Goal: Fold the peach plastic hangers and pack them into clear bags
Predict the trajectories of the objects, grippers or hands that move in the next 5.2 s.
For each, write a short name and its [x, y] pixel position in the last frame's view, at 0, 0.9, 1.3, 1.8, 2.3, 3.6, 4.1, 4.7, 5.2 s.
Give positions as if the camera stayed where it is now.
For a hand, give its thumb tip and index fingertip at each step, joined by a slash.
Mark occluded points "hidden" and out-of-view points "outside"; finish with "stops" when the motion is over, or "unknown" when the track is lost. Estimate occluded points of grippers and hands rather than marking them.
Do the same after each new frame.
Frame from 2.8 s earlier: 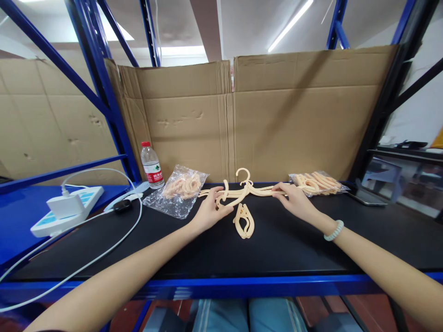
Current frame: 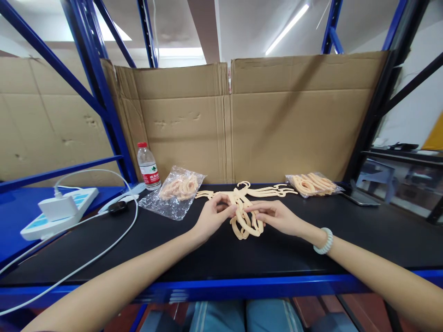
peach folding plastic hanger: [238, 229] [238, 229] [241, 220] [241, 217] [236, 220] stops
peach folding plastic hanger: [248, 217] [261, 216] [259, 217] stops
left hand: [239, 207]/[236, 201] [241, 215]/[243, 205] [241, 238]/[251, 225] [239, 231]/[248, 218] [230, 210]/[232, 204] [226, 200]/[221, 190] [221, 197]/[223, 197] [217, 194]/[219, 194] [219, 191]/[217, 194]
right hand: [253, 217]/[244, 212] [259, 205]/[253, 202] [258, 212]/[252, 209] [261, 203]/[256, 200] [274, 197]/[271, 198] [275, 188]/[273, 189] [275, 189]/[269, 189] [277, 187]/[269, 185] [276, 191]/[272, 181]

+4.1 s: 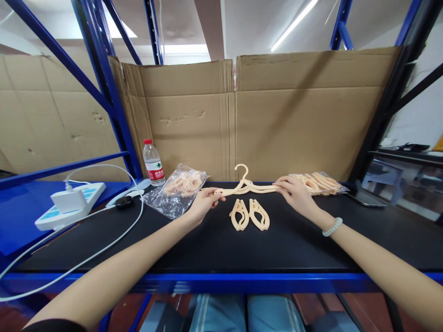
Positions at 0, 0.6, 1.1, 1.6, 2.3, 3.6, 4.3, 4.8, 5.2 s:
peach folding plastic hanger: [239, 215] [239, 215] [239, 215] [239, 215] [239, 215] [239, 215] [245, 209] stops
peach folding plastic hanger: [259, 215] [259, 215] [259, 215] [259, 215] hidden [259, 215] [258, 203] stops
peach folding plastic hanger: [244, 186] [245, 185] [250, 192] [248, 209] [248, 216] [222, 214] [229, 210] [232, 209] [233, 209]
left hand: [224, 194]/[226, 194] [221, 191]/[222, 191] [223, 188]/[220, 191] [239, 199]/[235, 201] [243, 202]/[241, 200] [231, 230]/[236, 201] [242, 223]/[235, 201] [240, 221]/[235, 202] [241, 220]/[236, 201]
right hand: [278, 187]/[272, 187] [280, 185]/[272, 184] [280, 189]/[275, 180] [260, 207]/[253, 199] [255, 216]/[245, 212] [259, 218]/[250, 201] [256, 232]/[245, 207] [255, 229]/[247, 205] [257, 217]/[250, 197]

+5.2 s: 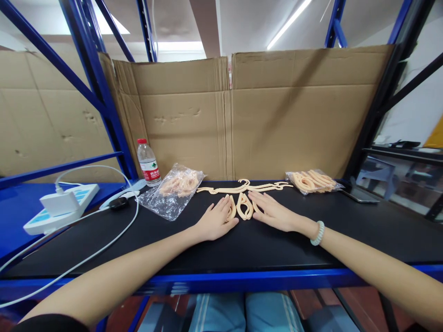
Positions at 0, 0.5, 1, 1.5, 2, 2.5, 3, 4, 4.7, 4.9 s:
peach folding plastic hanger: [244, 187] [244, 187] [246, 188] [252, 178] [244, 186] [243, 186] [241, 184] [246, 209] [247, 209] [245, 214]
left hand: [238, 219]/[233, 200] [228, 202]/[226, 192] [211, 193]/[207, 189] [210, 192]/[207, 189] [223, 195]/[216, 180] [219, 195]/[222, 192] [218, 194]/[220, 190] [236, 202]/[233, 197] stops
right hand: [254, 215]/[247, 195] [280, 183]/[274, 178] [272, 195]/[269, 193] [277, 185]/[276, 186] [270, 189]/[269, 191] [272, 187]/[271, 187] [274, 185]/[267, 185] [255, 213]/[247, 209] [253, 213]/[243, 210] [250, 219]/[242, 218]

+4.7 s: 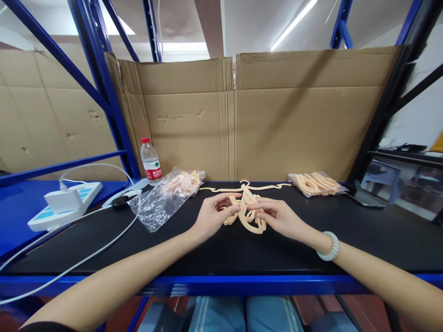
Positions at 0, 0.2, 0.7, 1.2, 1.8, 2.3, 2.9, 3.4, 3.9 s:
peach folding plastic hanger: [229, 218] [229, 218] [229, 218] [229, 218] [228, 210] [235, 209] stops
peach folding plastic hanger: [250, 211] [248, 216] [217, 205] [212, 208] [213, 204] [218, 204] [217, 209] stops
peach folding plastic hanger: [246, 187] [246, 187] [246, 187] [246, 187] [246, 187] [246, 187] [248, 188] [260, 167] [241, 182]
left hand: [241, 208]/[240, 196] [240, 206]/[238, 196] [221, 189]/[220, 196] [216, 197]/[214, 202] [235, 222]/[237, 203] [239, 213]/[238, 195] [210, 183]/[212, 182] [213, 188]/[212, 186] [227, 198]/[226, 190]
right hand: [256, 214]/[246, 211] [253, 221]/[245, 219] [263, 199]/[258, 195] [267, 192]/[263, 194] [270, 190]/[266, 195] [281, 179]/[277, 182] [274, 192]/[273, 194] [285, 182]/[286, 183] [273, 192]/[272, 191]

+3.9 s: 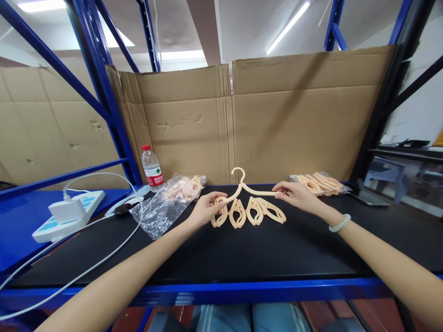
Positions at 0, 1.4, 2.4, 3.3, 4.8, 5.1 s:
peach folding plastic hanger: [255, 212] [255, 212] [255, 212] [255, 212] [256, 202] [256, 192]
peach folding plastic hanger: [273, 211] [273, 211] [273, 211] [273, 211] [270, 200] [268, 190]
peach folding plastic hanger: [237, 214] [237, 214] [237, 214] [237, 214] [242, 204] [243, 194]
peach folding plastic hanger: [219, 216] [219, 216] [219, 216] [219, 216] [228, 202] [230, 192]
peach folding plastic hanger: [242, 186] [249, 199] [254, 211] [209, 210] [213, 201] [217, 192]
left hand: [229, 203]/[227, 195] [225, 197]/[221, 191] [243, 213]/[239, 211] [213, 190]/[214, 197] [243, 212]/[235, 197] [244, 198]/[237, 188]
right hand: [275, 195]/[274, 193] [277, 188]/[272, 181] [258, 210]/[252, 194] [266, 198]/[257, 197] [253, 218]/[249, 203] [250, 202]/[248, 191]

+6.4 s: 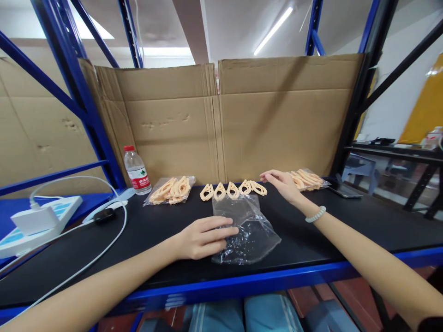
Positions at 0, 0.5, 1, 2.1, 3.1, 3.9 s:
peach folding plastic hanger: [258, 188] [258, 188] [258, 188] [258, 188] hidden [290, 251]
empty clear plastic bag: [244, 230] [247, 232] [249, 232] [242, 228] [240, 230] [235, 230]
left hand: [222, 244]/[225, 249] [239, 223]/[248, 212] [252, 249]/[248, 217] [245, 235]/[238, 210] [241, 231]/[240, 215] [225, 250]/[236, 249]
right hand: [265, 176]/[260, 179] [259, 186]/[258, 191] [257, 201]/[261, 203] [265, 191]/[261, 189] unknown

